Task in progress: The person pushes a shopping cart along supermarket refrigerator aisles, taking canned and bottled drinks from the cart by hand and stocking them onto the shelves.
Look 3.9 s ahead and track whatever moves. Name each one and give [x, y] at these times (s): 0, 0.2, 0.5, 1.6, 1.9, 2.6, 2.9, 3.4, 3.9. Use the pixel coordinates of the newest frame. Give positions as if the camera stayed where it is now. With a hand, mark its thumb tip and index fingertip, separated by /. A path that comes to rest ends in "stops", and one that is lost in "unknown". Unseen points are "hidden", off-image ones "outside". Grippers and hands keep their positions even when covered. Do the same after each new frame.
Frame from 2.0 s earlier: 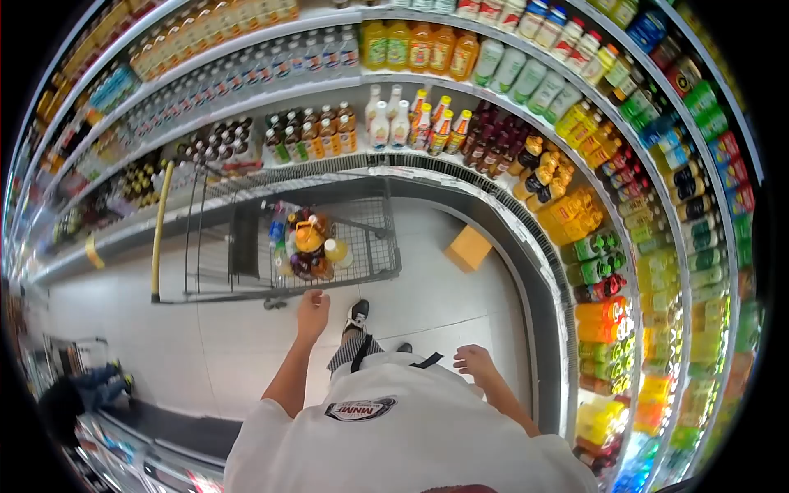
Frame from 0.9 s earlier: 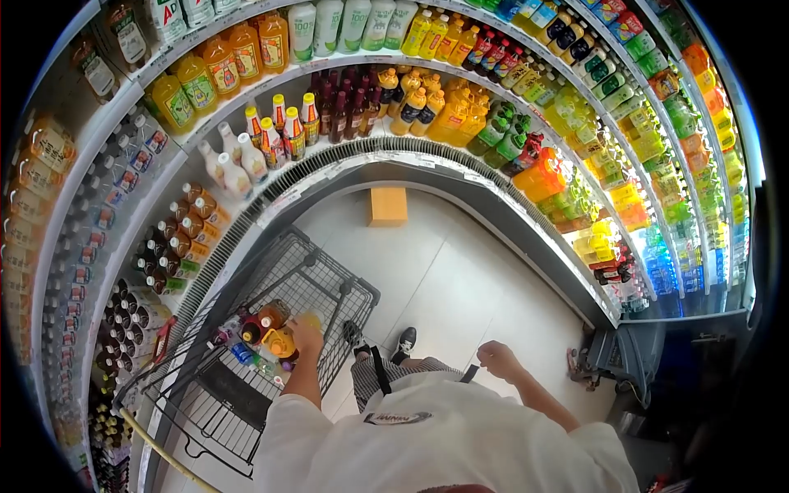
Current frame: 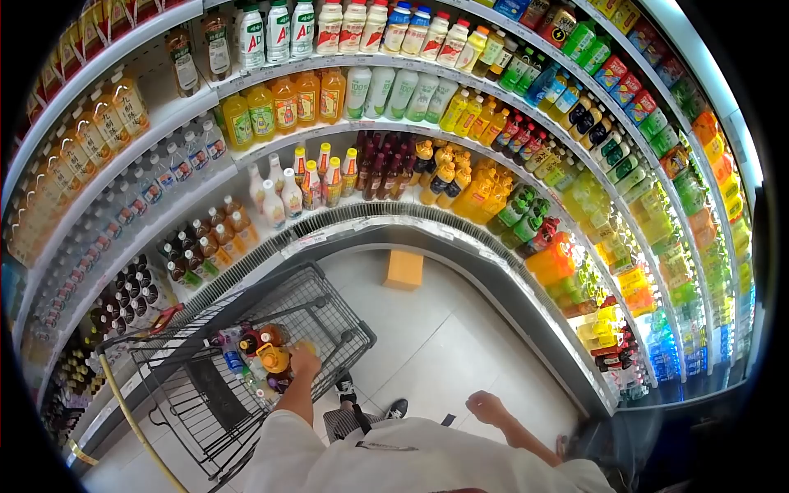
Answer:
yellow juice bottle with white and green label: [304, 351] [304, 351] [304, 351] [308, 351] [312, 348] [367, 373] [413, 347] [442, 320] [472, 362]
left hand: [314, 359]/[301, 345] [310, 355]/[299, 344] [309, 355]/[295, 343] [310, 350]/[298, 345] [311, 347]/[298, 340] [273, 320]/[307, 302] [363, 331]/[402, 309] [427, 291]/[435, 283] [453, 343]/[470, 334]
right hand: [467, 403]/[470, 402] [470, 410]/[474, 410] [471, 419]/[472, 419] [463, 429]/[463, 431] [448, 411]/[448, 414] [415, 398]/[388, 361] [433, 397]/[458, 345] [483, 373]/[492, 340] [497, 396]/[490, 375]

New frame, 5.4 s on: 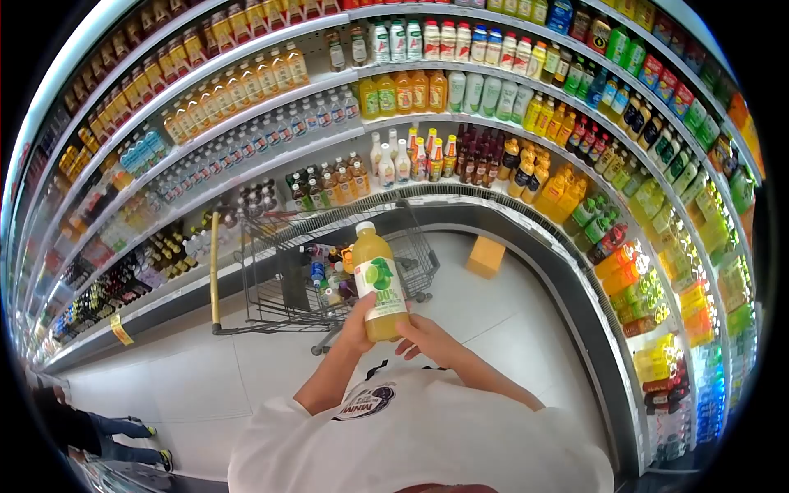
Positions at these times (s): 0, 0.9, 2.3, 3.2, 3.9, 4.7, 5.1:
yellow juice bottle with white and green label: [378, 283] [462, 255] [566, 279] [563, 276] [513, 261] [451, 275] [409, 274]
left hand: [371, 292]/[398, 287] [455, 259]/[467, 259] [561, 281]/[564, 290] [540, 308]/[541, 296] [511, 295]/[499, 285] [463, 316]/[457, 301] [391, 310]/[424, 304]
right hand: [397, 320]/[391, 324] [496, 304]/[480, 312] [588, 256]/[572, 250] [588, 246]/[574, 246] [542, 233]/[513, 235] [462, 243]/[444, 255] [418, 233]/[396, 249]

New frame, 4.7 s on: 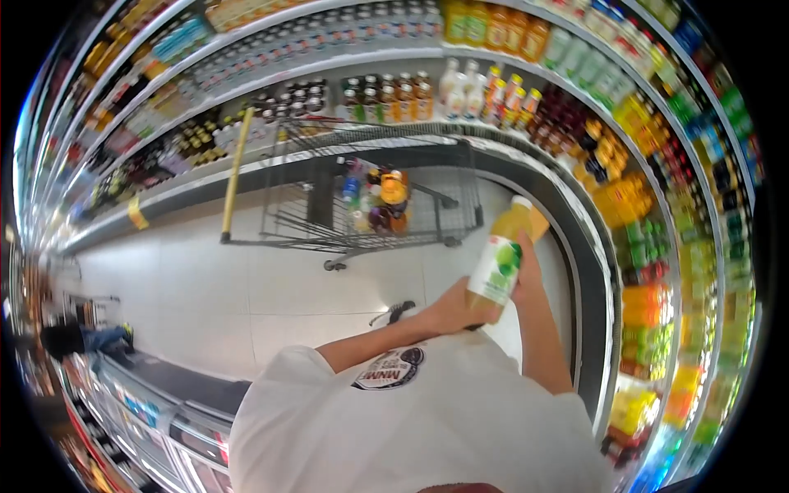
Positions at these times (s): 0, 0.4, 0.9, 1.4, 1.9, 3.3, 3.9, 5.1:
yellow juice bottle with white and green label: [499, 260] [457, 249] [402, 257] [408, 260] [423, 258] [477, 273] [489, 277] [508, 285]
left hand: [497, 317]/[495, 291] [423, 288]/[460, 285] [393, 309]/[425, 295] [411, 314]/[436, 300] [405, 300]/[445, 293] [491, 297]/[473, 238] [494, 296]/[490, 241] [505, 301]/[516, 243]
right hand: [524, 228]/[499, 231] [484, 204]/[450, 212] [415, 206]/[388, 224] [417, 214]/[389, 231] [434, 204]/[404, 218] [478, 233]/[454, 227] [504, 235]/[477, 231] [557, 259]/[514, 243]

